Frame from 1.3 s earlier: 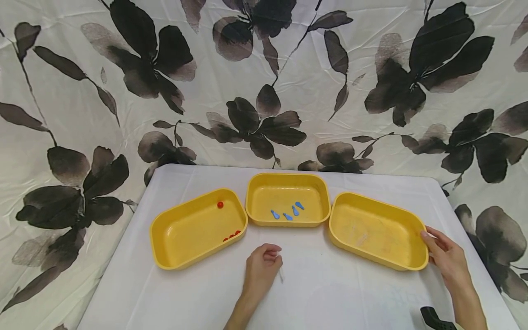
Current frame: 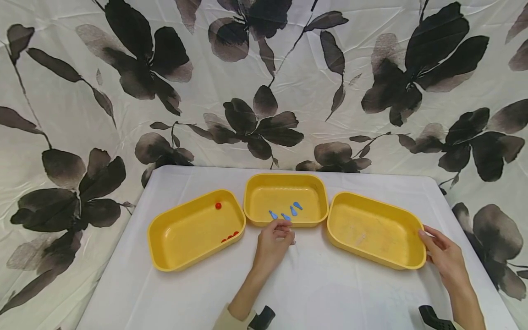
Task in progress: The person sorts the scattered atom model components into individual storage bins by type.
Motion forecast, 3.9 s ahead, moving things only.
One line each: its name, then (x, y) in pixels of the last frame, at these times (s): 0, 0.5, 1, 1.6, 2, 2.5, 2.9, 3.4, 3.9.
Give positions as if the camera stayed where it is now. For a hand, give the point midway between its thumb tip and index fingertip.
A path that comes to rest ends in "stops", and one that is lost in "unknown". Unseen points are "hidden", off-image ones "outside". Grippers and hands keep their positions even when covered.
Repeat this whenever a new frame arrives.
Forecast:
translucent white bond stick: (295, 253) (299, 243) (307, 234) (317, 227) (327, 223) (337, 223) (346, 225) (356, 230) hidden
left hand: (285, 228) (291, 220) (299, 211) (309, 204) (319, 202) (330, 201) (340, 206) (350, 213) (351, 219)

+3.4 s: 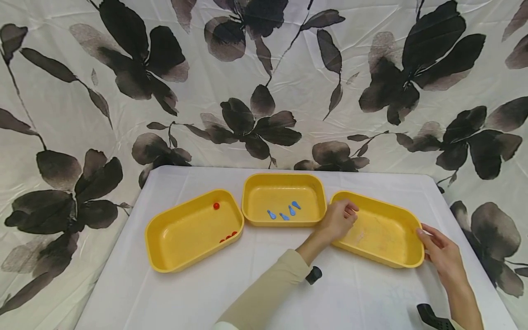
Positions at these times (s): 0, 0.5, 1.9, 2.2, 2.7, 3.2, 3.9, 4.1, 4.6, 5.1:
left hand: (348, 213) (350, 218) (352, 219) (351, 217) (346, 215) (334, 215) (310, 214) (301, 213) (279, 211) (256, 210)
right hand: (410, 226) (410, 225) (410, 225) (410, 225) (411, 226) (419, 224) (412, 220) (409, 219) (398, 217) (390, 217)

